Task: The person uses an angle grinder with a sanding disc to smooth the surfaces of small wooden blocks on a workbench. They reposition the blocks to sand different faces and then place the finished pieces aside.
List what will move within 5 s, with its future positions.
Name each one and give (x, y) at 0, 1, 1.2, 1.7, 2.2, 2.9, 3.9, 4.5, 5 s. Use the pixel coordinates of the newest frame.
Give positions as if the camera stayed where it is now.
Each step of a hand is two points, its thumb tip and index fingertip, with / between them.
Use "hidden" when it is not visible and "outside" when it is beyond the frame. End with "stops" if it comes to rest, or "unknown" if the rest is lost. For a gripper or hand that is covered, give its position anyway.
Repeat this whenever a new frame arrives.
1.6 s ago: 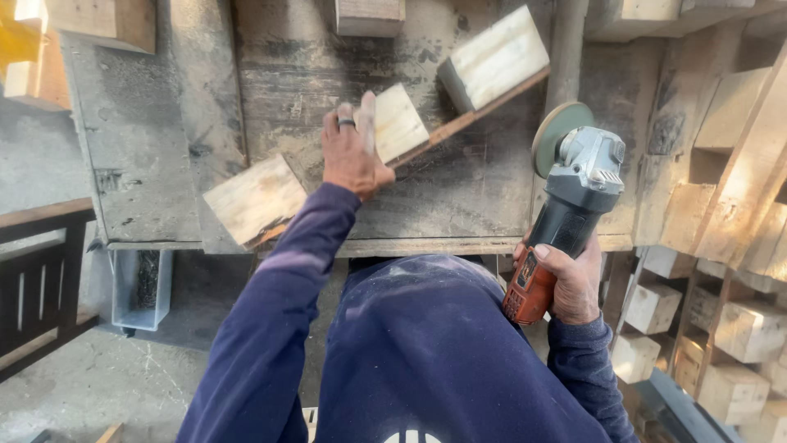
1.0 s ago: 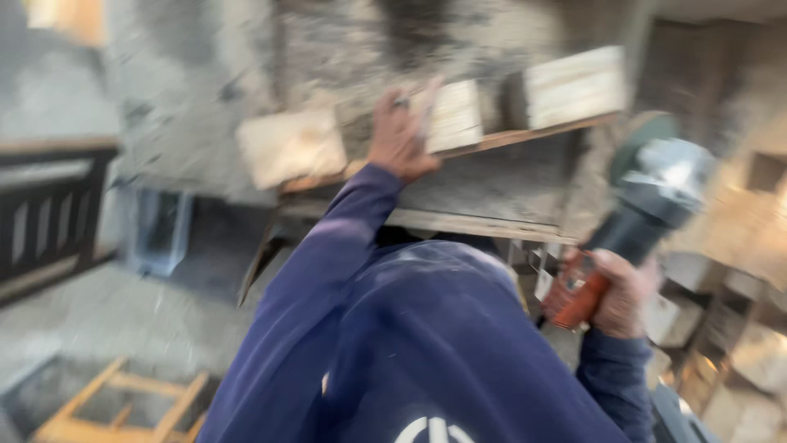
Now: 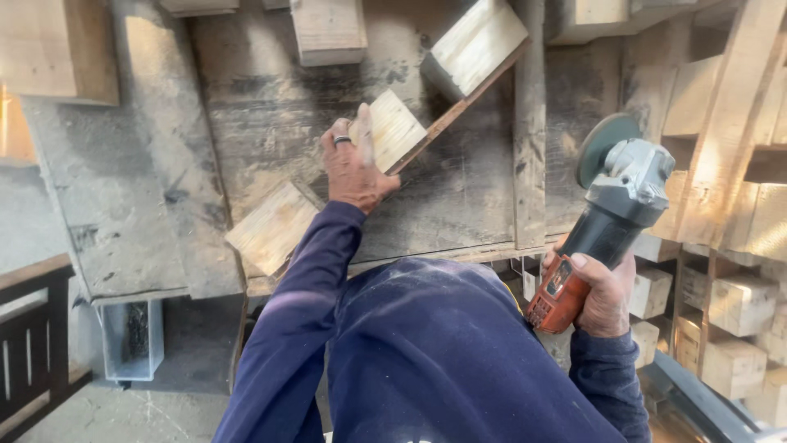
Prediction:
orange and grey angle grinder: (603, 234) (504, 231) (496, 225) (525, 201) (579, 167) (550, 183) (455, 250) (436, 267) (499, 222)
wooden slat with three attached blocks: (389, 135) (378, 171) stops
left hand: (394, 177)/(360, 105) (518, 240)/(520, 249) (524, 221)/(514, 215) (553, 197)/(542, 190) (608, 159)/(596, 152) (577, 178)/(568, 172) (481, 246)/(475, 235) (457, 263)/(455, 250) (525, 220)/(519, 211)
right hand: (575, 257)/(571, 233) (500, 266)/(507, 215) (491, 261)/(496, 206) (524, 236)/(522, 184) (576, 197)/(572, 152) (549, 215)/(546, 166) (455, 287)/(456, 228) (435, 305)/(438, 242) (499, 258)/(497, 207)

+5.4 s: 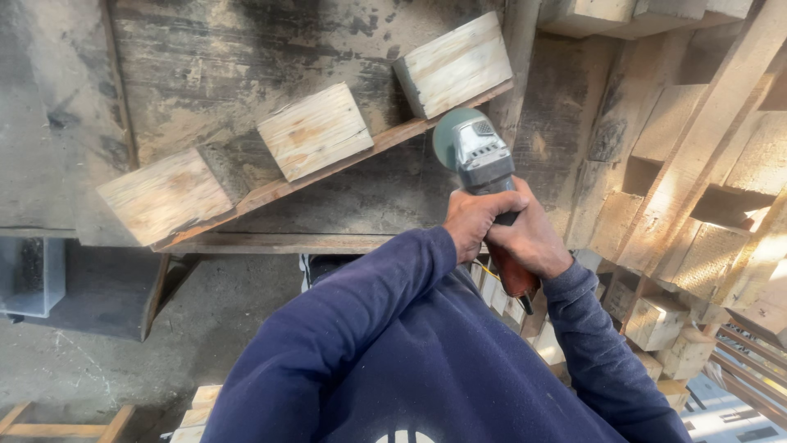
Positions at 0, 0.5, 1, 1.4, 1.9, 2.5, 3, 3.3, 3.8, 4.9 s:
orange and grey angle grinder: (492, 197) (536, 173) (366, 265) (242, 305) (244, 299) (282, 285) (329, 266) (330, 267) (391, 276) (487, 292)
wooden slat with three attached blocks: (316, 135) (316, 135) (316, 135) (316, 135) (316, 135) (316, 135) (316, 135) (316, 135) (316, 135) (335, 145)
left hand: (519, 199)/(517, 193) (562, 178)/(561, 174) (386, 280)/(389, 256) (250, 304)/(254, 282) (247, 297)/(255, 276) (293, 283)/(299, 271) (347, 266)/(349, 255) (349, 271)/(352, 257) (412, 293)/(416, 274) (359, 165)/(341, 77)
right hand: (481, 229)/(498, 177) (518, 202)/(535, 168) (362, 315)/(375, 251) (262, 349)/(251, 274) (260, 342)/(256, 272) (294, 333)/(295, 263) (334, 314)/(345, 239) (334, 317)/(345, 244) (378, 322)/(402, 260) (469, 303)/(474, 275)

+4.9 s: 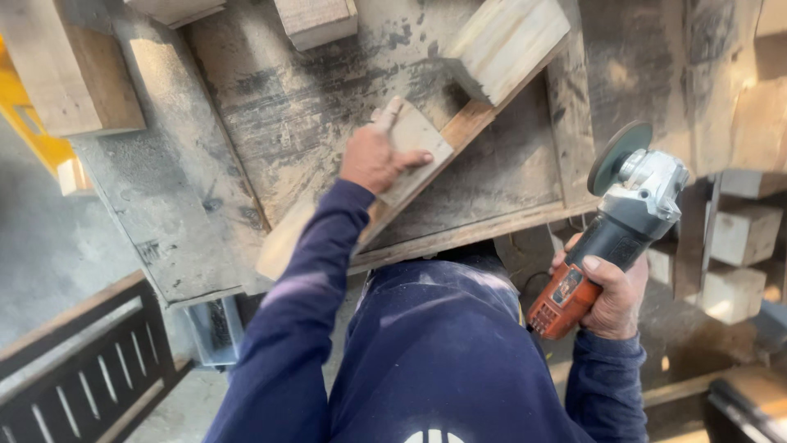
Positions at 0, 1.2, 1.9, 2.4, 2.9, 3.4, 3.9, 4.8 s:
orange and grey angle grinder: (609, 244) (603, 403) (584, 356) (559, 340) (565, 339) (565, 337) (576, 331) (567, 317)
wooden slat with three attached blocks: (406, 150) (455, 183) (485, 233) (459, 215) (466, 219) (459, 219) (460, 215) (460, 212)
left hand: (433, 160)/(394, 88) (486, 248)/(529, 157) (585, 239)/(554, 223) (571, 215)/(528, 230) (575, 219)/(534, 230) stops
right hand: (591, 260)/(587, 230) (597, 407)/(589, 378) (580, 366)/(576, 341) (560, 347)/(548, 323) (564, 346)/(555, 324) (567, 342)/(557, 320) (575, 340)/(564, 319) (568, 323)/(558, 306)

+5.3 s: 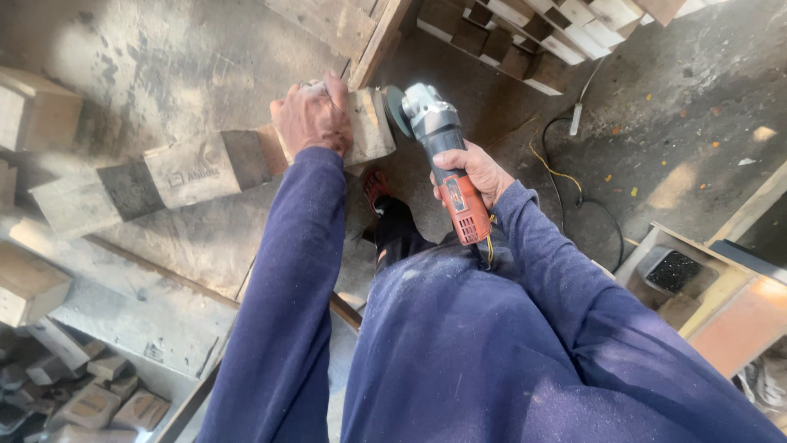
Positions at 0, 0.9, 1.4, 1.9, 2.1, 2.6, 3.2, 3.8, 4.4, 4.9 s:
orange and grey angle grinder: (446, 158) (442, 156) (446, 157) (445, 170) (446, 181) (446, 202) (445, 208) (450, 172) (460, 182) (459, 174)
right hand: (436, 156)/(435, 152) (438, 168)/(433, 157) (438, 163)/(436, 152) (441, 181)/(437, 168) (439, 191)/(436, 177) (438, 212)/(434, 196) (440, 217)/(435, 204) (448, 180)/(439, 177) (459, 187)/(450, 188) (457, 177)/(449, 176)

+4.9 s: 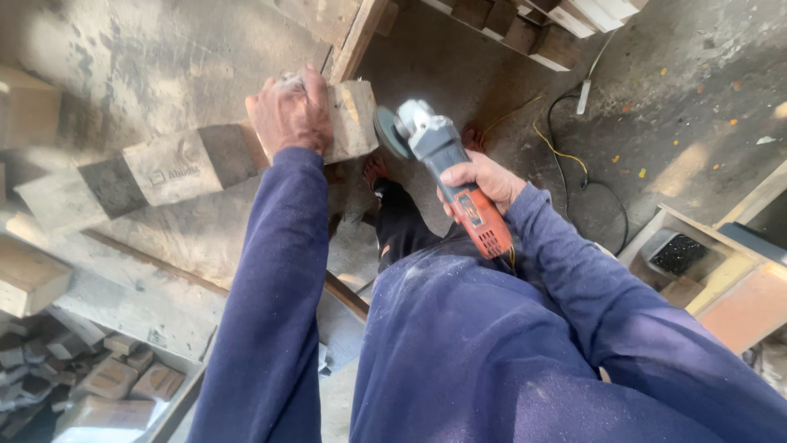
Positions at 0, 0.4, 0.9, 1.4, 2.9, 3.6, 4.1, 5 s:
orange and grey angle grinder: (449, 170) (453, 170) (443, 150) (442, 153) (446, 176) (446, 191) (441, 183) (444, 181)
right hand: (447, 173)/(439, 170) (450, 173)/(443, 169) (440, 157)/(435, 155) (436, 162)/(432, 152) (437, 185)/(435, 169) (441, 201)/(436, 189) (437, 192)/(434, 180) (437, 190)/(435, 177)

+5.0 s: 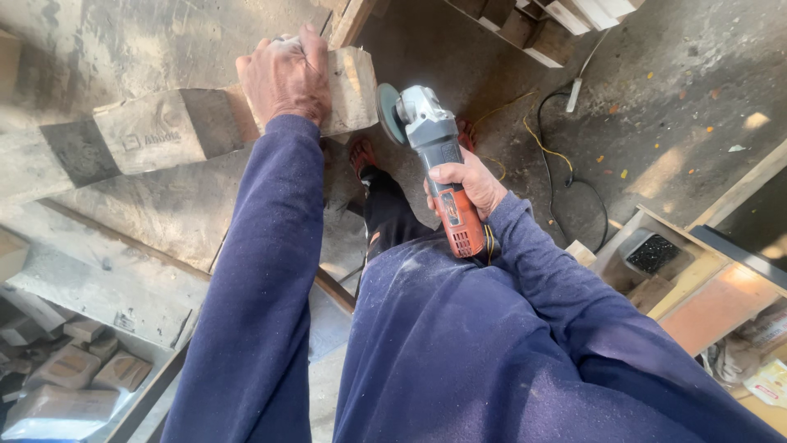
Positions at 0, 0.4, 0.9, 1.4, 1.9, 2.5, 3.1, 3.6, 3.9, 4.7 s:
orange and grey angle grinder: (440, 162) (437, 157) (438, 156) (443, 156) (441, 164) (444, 171) (441, 157) (440, 156) (439, 138) (443, 171)
right hand: (434, 171)/(430, 158) (431, 167)/(427, 157) (432, 165)/(428, 155) (437, 171)/(432, 156) (437, 181)/(431, 161) (438, 189)/(431, 165) (435, 169)/(431, 156) (437, 163)/(429, 158) (433, 145)/(428, 139) (438, 178)/(433, 167)

